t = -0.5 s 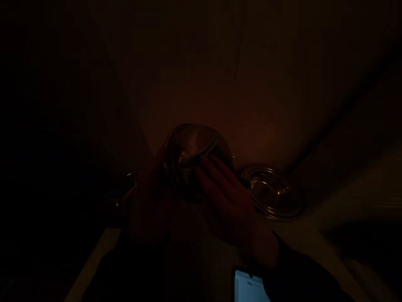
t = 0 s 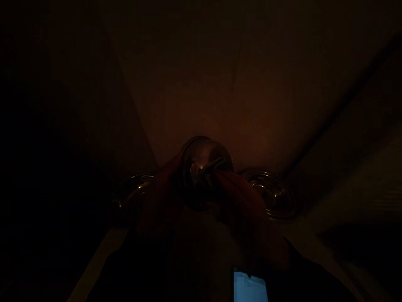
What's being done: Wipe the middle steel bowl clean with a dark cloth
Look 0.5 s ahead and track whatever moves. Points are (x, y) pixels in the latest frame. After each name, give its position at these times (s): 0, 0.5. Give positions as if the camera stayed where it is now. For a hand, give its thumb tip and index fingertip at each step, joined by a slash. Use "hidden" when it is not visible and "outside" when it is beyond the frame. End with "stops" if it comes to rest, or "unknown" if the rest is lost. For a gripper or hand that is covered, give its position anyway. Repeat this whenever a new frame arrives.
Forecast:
dark cloth: (210, 174) (276, 213)
right hand: (226, 192)/(212, 173) (288, 187)/(273, 180)

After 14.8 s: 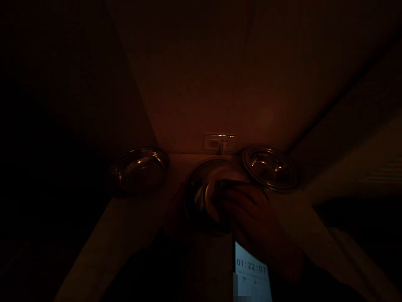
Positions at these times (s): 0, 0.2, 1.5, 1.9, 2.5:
right hand: (231, 209)/(219, 202) (236, 203)/(225, 194) (231, 212)/(218, 205) (229, 214)/(216, 206) (226, 213)/(214, 205)

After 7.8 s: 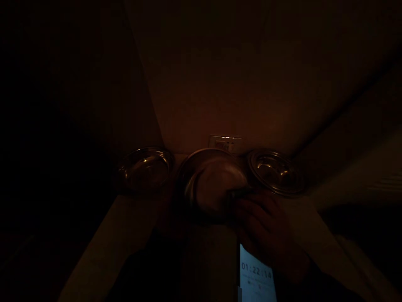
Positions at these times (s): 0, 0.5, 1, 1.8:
steel bowl: (212, 185) (213, 186) (214, 186) (220, 193)
left hand: (174, 179)/(181, 167) (174, 181)/(182, 171) (174, 181)/(186, 173) (188, 178)/(198, 172)
right hand: (234, 218)/(227, 216) (232, 217)/(226, 212) (227, 228)/(218, 225) (236, 215)/(225, 207)

